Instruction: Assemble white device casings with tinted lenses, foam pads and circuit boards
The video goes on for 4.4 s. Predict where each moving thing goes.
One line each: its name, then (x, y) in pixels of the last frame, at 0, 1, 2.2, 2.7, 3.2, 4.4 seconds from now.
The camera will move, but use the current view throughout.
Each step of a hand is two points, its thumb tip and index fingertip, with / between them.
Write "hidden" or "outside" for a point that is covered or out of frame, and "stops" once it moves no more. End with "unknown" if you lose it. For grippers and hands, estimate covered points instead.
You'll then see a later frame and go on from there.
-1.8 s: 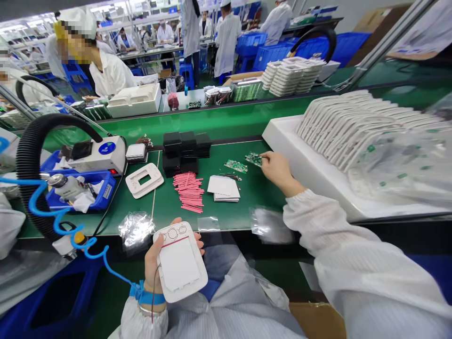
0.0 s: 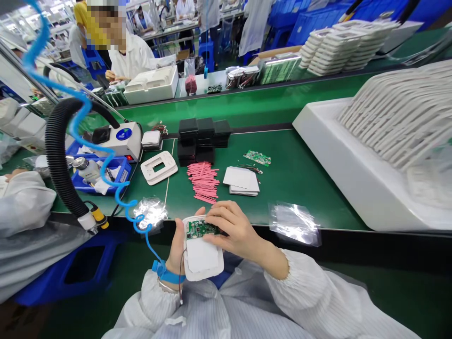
white device casing with fitted screen: (202, 248) (192, 219) (201, 220) (202, 220) (205, 225) (182, 208)
green circuit board: (201, 229) (176, 215) (186, 218) (185, 217) (188, 222) hidden
left hand: (180, 215)/(202, 207) (187, 219)/(185, 209) (193, 221)/(190, 211) (192, 218)/(182, 201) (198, 224)/(190, 208) (181, 221)/(178, 212)
right hand: (204, 234)/(204, 225) (215, 235)/(202, 232) (201, 225)/(201, 234) (203, 228)/(204, 237) (205, 231)/(203, 242) (231, 233)/(230, 239)

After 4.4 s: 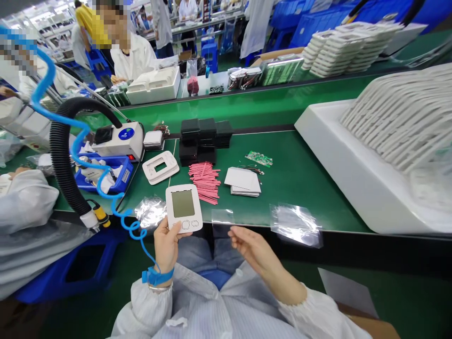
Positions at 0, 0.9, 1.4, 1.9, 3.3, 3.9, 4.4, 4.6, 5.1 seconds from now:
white device casing with fitted screen: (184, 208) (209, 223) (208, 223) (211, 224) (216, 224) (245, 109) (241, 91) (233, 93) (233, 93)
green circuit board: hidden hidden hidden hidden hidden (241, 92) (240, 85) (232, 88) (232, 88)
clear protective film: (222, 217) (231, 217) (240, 211) (212, 213) (212, 214) hidden hidden hidden hidden
left hand: (182, 221)/(179, 212) (203, 234)/(202, 222) (201, 232)/(200, 221) (203, 233)/(203, 222) (200, 235)/(199, 219) (177, 201)/(165, 186) (177, 197)/(174, 185) (177, 197)/(176, 187) (173, 203)/(175, 196)
right hand: (232, 234)/(231, 240) (232, 216)/(237, 221) (252, 205)/(256, 210) (224, 209)/(226, 213) (233, 196)/(232, 210) (256, 130)/(255, 134) (235, 105)/(236, 105) (220, 137)/(219, 123) (226, 138)/(221, 134)

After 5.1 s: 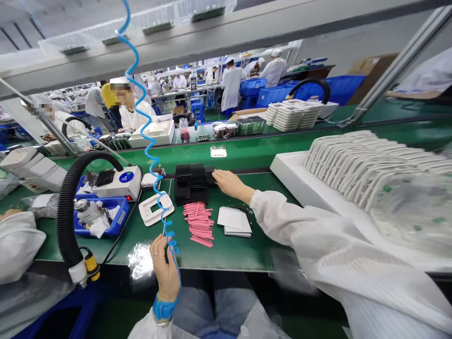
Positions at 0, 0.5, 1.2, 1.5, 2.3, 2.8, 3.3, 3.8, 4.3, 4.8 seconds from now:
dark tinted lens: (211, 176) (194, 225) (207, 290) (206, 290) (210, 290) (210, 291) (209, 289) (207, 285) (165, 267) (220, 290)
left hand: (169, 247)/(172, 238) (180, 252)/(190, 238) (219, 312)/(208, 265) (203, 304)/(206, 264) (214, 310)/(207, 264) (214, 311)/(207, 263) (212, 307)/(206, 263) (210, 306)/(205, 262) (175, 273)/(159, 244) (211, 289)/(198, 254)
right hand: (216, 181)/(212, 177) (205, 232)/(197, 227) (199, 283)/(198, 259) (210, 268)/(209, 257) (220, 268)/(217, 276) (220, 266)/(216, 273) (219, 277)/(216, 288) (213, 274)/(209, 273) (232, 257)/(232, 262) (229, 311)/(204, 267)

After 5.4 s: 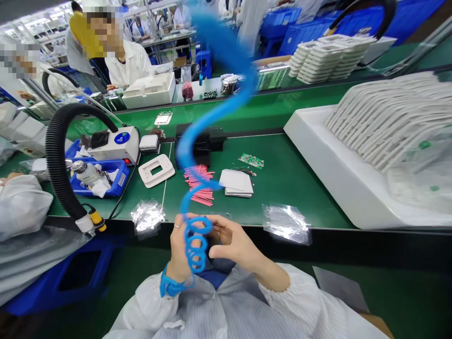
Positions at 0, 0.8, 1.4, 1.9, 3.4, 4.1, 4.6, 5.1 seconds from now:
dark tinted lens: (215, 240) (244, 231) (229, 243) (232, 240) (231, 236) (240, 238) (203, 214) (197, 216)
white casing frame with window: (157, 169) (157, 169) (157, 169) (157, 169) (168, 181) (208, 237) (197, 211) (195, 213)
left hand: (199, 228)/(203, 224) (140, 211)/(136, 209) (203, 237)/(212, 234) (200, 228)/(213, 225) (178, 192)/(174, 191) (198, 248)/(222, 221) (183, 216)/(209, 200) (172, 210)/(209, 205)
right hand: (207, 260)/(200, 220) (244, 222)/(232, 208) (230, 227)/(211, 229) (232, 226)/(215, 223) (240, 229)/(218, 217) (262, 251)/(223, 225) (190, 216)/(205, 197) (203, 206)/(206, 193)

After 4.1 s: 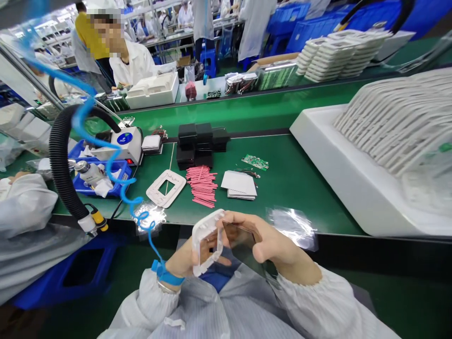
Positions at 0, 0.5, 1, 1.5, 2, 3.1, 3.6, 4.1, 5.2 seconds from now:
dark tinted lens: (241, 243) (203, 217) (198, 218) (198, 223) (200, 219) (194, 220) (193, 220) (190, 220) (198, 219)
white casing frame with window: (208, 242) (197, 215) (195, 216) (195, 221) (196, 217) (192, 217) (191, 218) (192, 218) (200, 219)
white backlight pad with wire: (237, 182) (237, 182) (237, 182) (237, 182) (237, 182) (234, 182) (239, 181) (207, 228) (215, 236)
left hand: (198, 252)/(223, 224) (183, 218)/(210, 202) (173, 212)/(210, 207) (168, 216)/(212, 211) (186, 224)/(206, 204) (168, 210)/(208, 209) (182, 223)/(208, 212) (194, 232)/(208, 212) (196, 238)/(217, 212)
right hand: (264, 259)/(224, 229) (191, 219)/(206, 200) (204, 208)/(208, 195) (228, 195)/(235, 174) (192, 218)/(202, 200) (229, 197)/(237, 176) (240, 197)/(251, 177) (208, 250)/(210, 212) (275, 221)/(276, 219)

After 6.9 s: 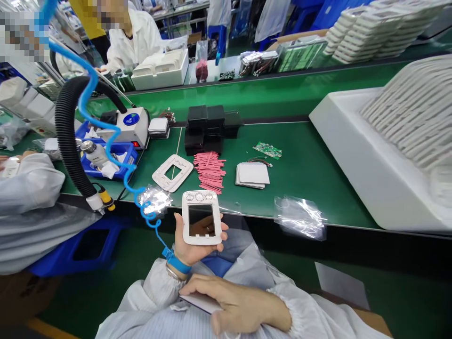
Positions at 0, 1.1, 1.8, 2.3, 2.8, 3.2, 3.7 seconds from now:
dark tinted lens: (201, 220) (198, 216) (230, 213) (251, 214) (241, 222) (223, 233) (191, 224)
white casing frame with window: (201, 218) (199, 212) (217, 203) (150, 173) stops
white backlight pad with wire: (203, 302) (310, 172) stops
left hand: (176, 211)/(222, 216) (173, 206)/(218, 211) (223, 227)/(206, 188) (166, 182)/(141, 172) (233, 255)/(222, 236) (214, 235)/(235, 229) (174, 224)/(210, 219)
right hand: outside/(178, 297) (352, 183)/(299, 185) (240, 214)/(225, 194) (278, 199)/(227, 194) (267, 208)/(220, 202) (238, 239)/(211, 210) (246, 223)/(244, 227)

